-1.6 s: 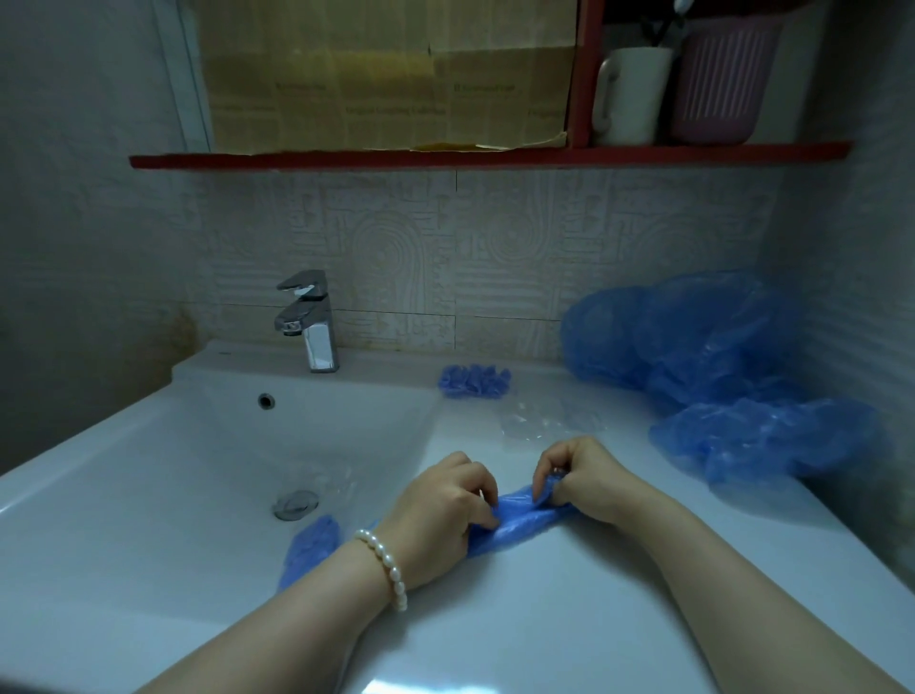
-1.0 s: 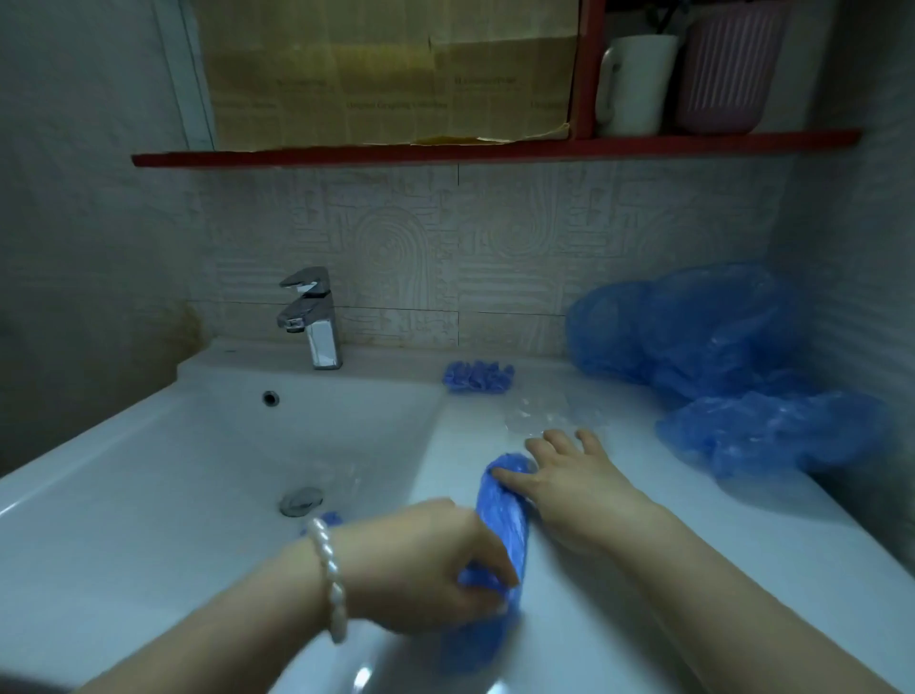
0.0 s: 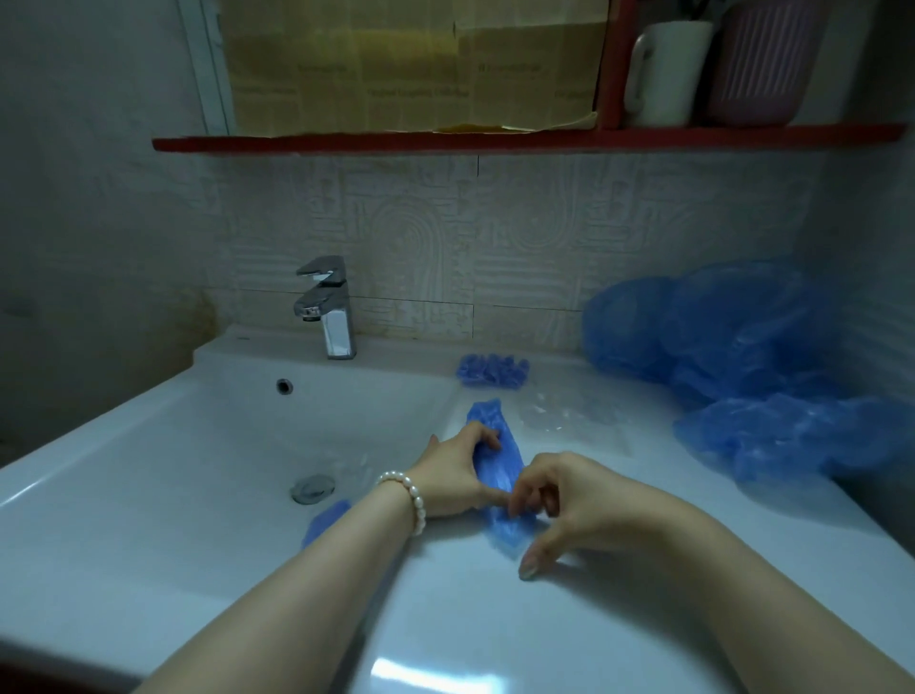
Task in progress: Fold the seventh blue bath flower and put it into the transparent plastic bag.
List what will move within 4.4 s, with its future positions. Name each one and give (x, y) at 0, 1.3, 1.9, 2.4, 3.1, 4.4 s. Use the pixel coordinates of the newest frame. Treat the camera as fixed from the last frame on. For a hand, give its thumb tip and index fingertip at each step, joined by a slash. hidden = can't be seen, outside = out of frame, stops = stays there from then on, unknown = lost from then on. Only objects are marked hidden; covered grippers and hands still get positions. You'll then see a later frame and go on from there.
blue plastic shower cap: (499, 472) (497, 457) (499, 455) (501, 452) (498, 448) (498, 445)
left hand: (526, 505)/(502, 454) (501, 518)/(500, 503) (506, 500)/(502, 504) (509, 516)/(508, 504) (514, 522)/(516, 500) (501, 490)/(500, 478)
right hand: (516, 574)/(506, 523) (503, 504)/(510, 505) (510, 508)/(521, 499) (526, 481)/(532, 498) (509, 466)/(511, 485) (514, 466)/(513, 477)

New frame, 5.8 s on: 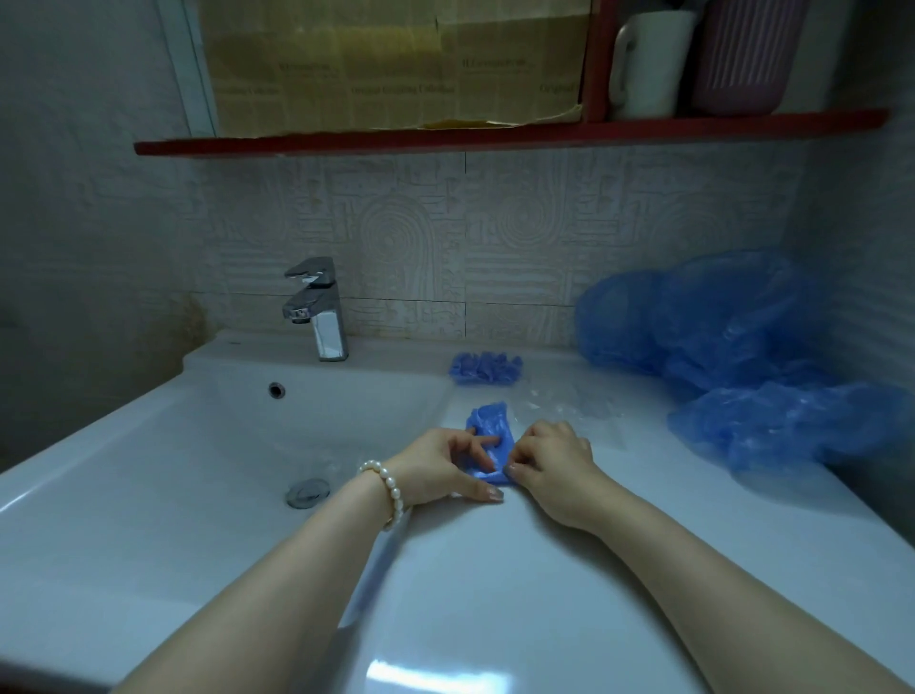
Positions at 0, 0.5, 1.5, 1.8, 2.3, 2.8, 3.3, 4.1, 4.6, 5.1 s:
blue plastic shower cap: (492, 442) (493, 442) (494, 445) (511, 452) (513, 457) (519, 457) (514, 457) (517, 471) (514, 476) (525, 478)
left hand: (494, 500)/(488, 479) (486, 475)/(479, 482) (489, 481)/(491, 465) (514, 480)/(508, 487) (530, 500)/(513, 465) (515, 461)/(514, 463) (505, 454)/(506, 463) (513, 463)/(507, 466) (506, 457)/(504, 465) (527, 472)/(514, 472)
right hand: (502, 452)/(500, 460) (503, 471)/(503, 468) (499, 468)/(507, 473) (516, 466)/(522, 475) (521, 472)/(527, 483) (524, 494)/(526, 487) (518, 485)/(528, 475) (519, 472)/(525, 486) (511, 485)/(515, 482) (525, 475)/(522, 469)

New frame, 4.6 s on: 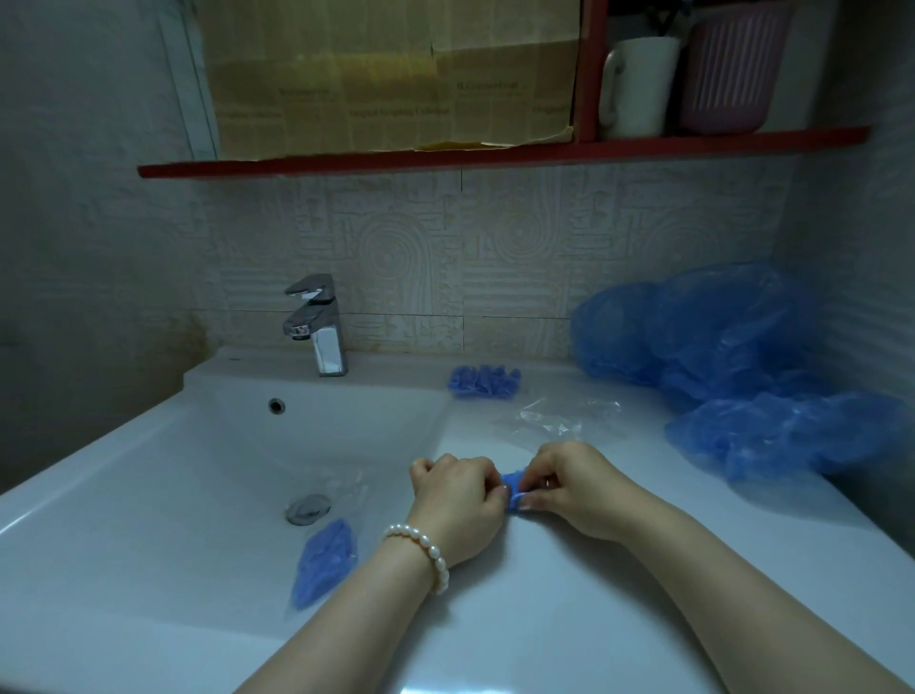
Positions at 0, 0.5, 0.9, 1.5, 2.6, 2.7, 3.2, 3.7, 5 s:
blue plastic shower cap: (513, 489) (524, 492) (510, 495) (521, 484) (568, 416) (605, 411) (614, 414) (612, 399) (564, 455)
small transparent plastic bag: (569, 419) (569, 419) (569, 419) (569, 419) (569, 419) (568, 424) (566, 442) (589, 440) (538, 391)
left hand: (505, 471)/(503, 479) (526, 485)/(513, 486) (531, 490)/(515, 479) (516, 477)/(511, 481) (577, 417)/(574, 435) (588, 411)/(560, 409) (496, 461)/(522, 456) (594, 473)/(575, 418) (559, 441)/(564, 443)
right hand: (511, 498)/(514, 496) (524, 488)/(521, 482) (520, 493)/(521, 500) (515, 486)/(515, 479) (569, 395)/(572, 424) (617, 383)/(614, 413) (630, 389)/(611, 409) (625, 375)/(606, 395) (559, 423)/(559, 445)

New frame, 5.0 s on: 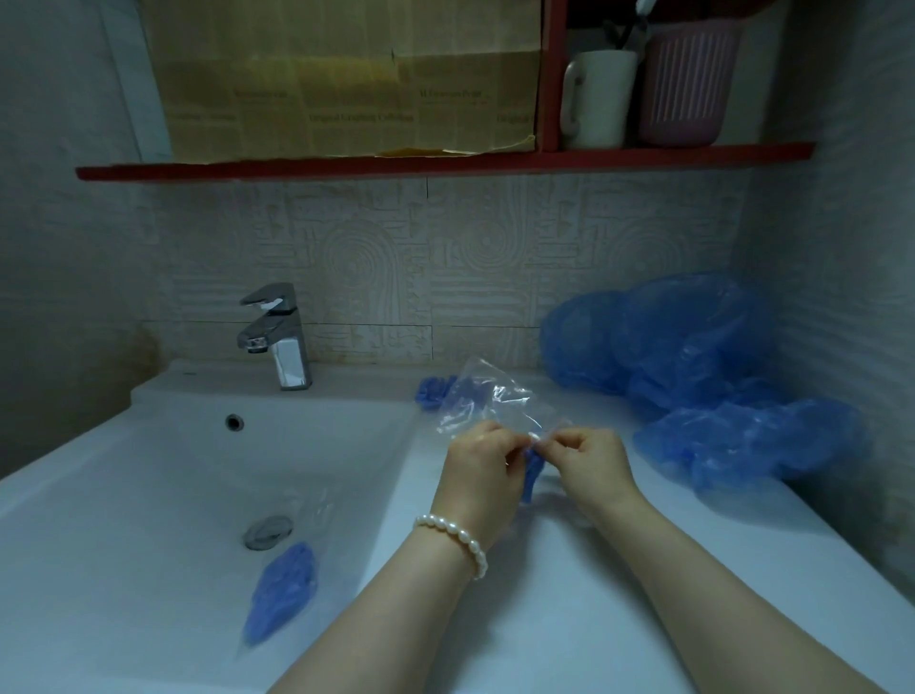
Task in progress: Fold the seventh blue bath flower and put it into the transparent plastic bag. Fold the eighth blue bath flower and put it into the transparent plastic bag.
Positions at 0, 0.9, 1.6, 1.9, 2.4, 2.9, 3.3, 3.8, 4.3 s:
blue plastic shower cap: (532, 469) (555, 429) (520, 442) (500, 450) (478, 445) (464, 405) (466, 401) (507, 424) (503, 423)
small transparent plastic bag: (497, 408) (527, 425) (505, 442) (502, 442) (510, 455) (508, 433) (504, 427) (528, 441) (522, 440)
left hand: (526, 455)/(531, 458) (488, 403)/(466, 414) (540, 447)/(538, 441) (525, 456)/(524, 447) (517, 469)/(507, 440) (470, 441)/(467, 430) (432, 414)/(415, 403) (535, 482)/(536, 462) (483, 478)/(485, 476)
right hand: (526, 436)/(527, 459) (557, 403)/(546, 407) (528, 417)/(536, 435) (518, 435)/(523, 438) (524, 452)/(521, 474) (554, 458)/(557, 463) (541, 456)/(547, 448) (563, 455)/(550, 458) (676, 437)/(692, 436)

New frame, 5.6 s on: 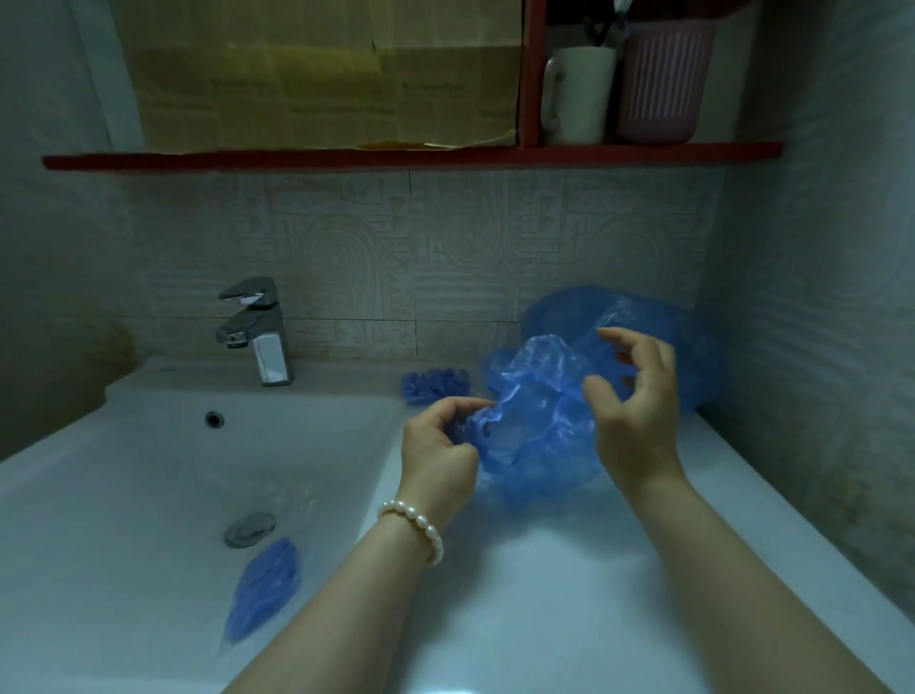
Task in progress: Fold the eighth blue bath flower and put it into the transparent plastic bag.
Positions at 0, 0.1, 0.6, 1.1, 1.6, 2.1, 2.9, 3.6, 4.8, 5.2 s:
blue plastic shower cap: (539, 416) (533, 419) (537, 484) (539, 507) (549, 482) (500, 447) (467, 133) (449, 494) (466, 565) (474, 607)
left hand: (461, 454)/(495, 409) (455, 453)/(494, 410) (496, 446)/(499, 405) (443, 447)/(440, 410) (466, 477)/(444, 466) (381, 449)/(397, 431) (297, 269)/(296, 281) (462, 596)/(413, 591) (584, 656)/(527, 487) outside/(502, 523)
right hand: (589, 374)/(594, 331) (563, 396)/(559, 341) (576, 423)/(563, 405) (582, 487)/(559, 455) (612, 470)/(634, 480) (592, 475)/(606, 475) (641, 170)/(677, 170) (540, 502)/(547, 501) (486, 510)/(451, 474) (473, 576)/(460, 486)

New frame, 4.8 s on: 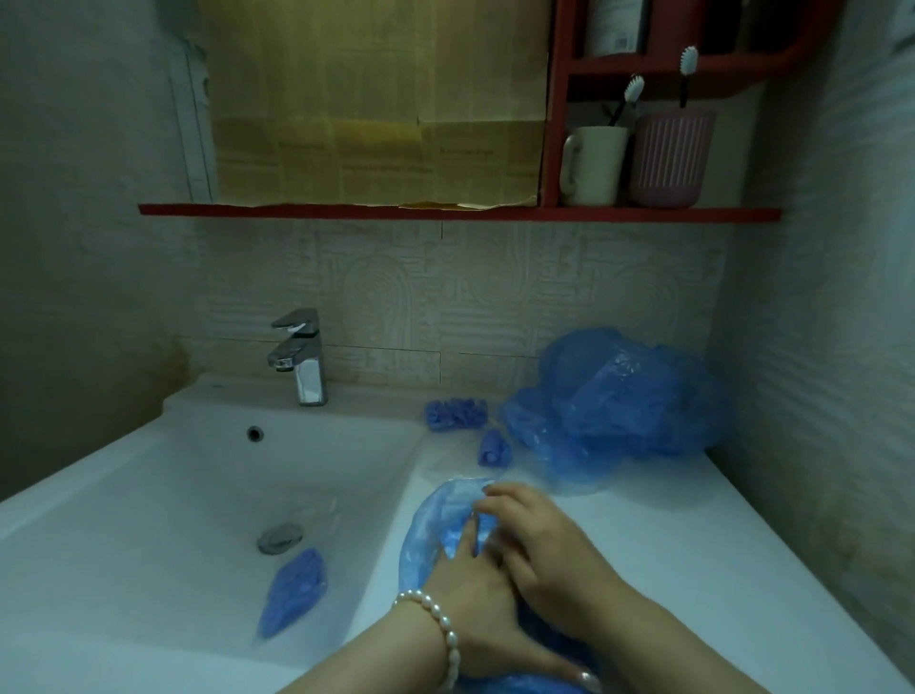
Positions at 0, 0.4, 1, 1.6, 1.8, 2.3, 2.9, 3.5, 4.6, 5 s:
blue plastic shower cap: (479, 572) (485, 605) (484, 601) (475, 603) (472, 565) (486, 530) (481, 549) (466, 554) (485, 543) (479, 545)
left hand: (581, 667)/(536, 511) outside/(512, 541) (469, 672)/(453, 509) outside/(523, 597) (479, 602)/(506, 559) (466, 521)/(450, 543) (422, 519)/(425, 530) (500, 528)/(465, 527) (451, 529)/(424, 571) (442, 538)/(414, 555)
right hand: (498, 529)/(469, 495) (484, 584)/(476, 507) (485, 632)/(474, 512) (517, 549)/(483, 484) (550, 582)/(502, 543) (516, 499)/(509, 522) (546, 475)/(541, 508) (542, 505)/(540, 509) (525, 521)/(554, 551) (517, 536)/(553, 550)

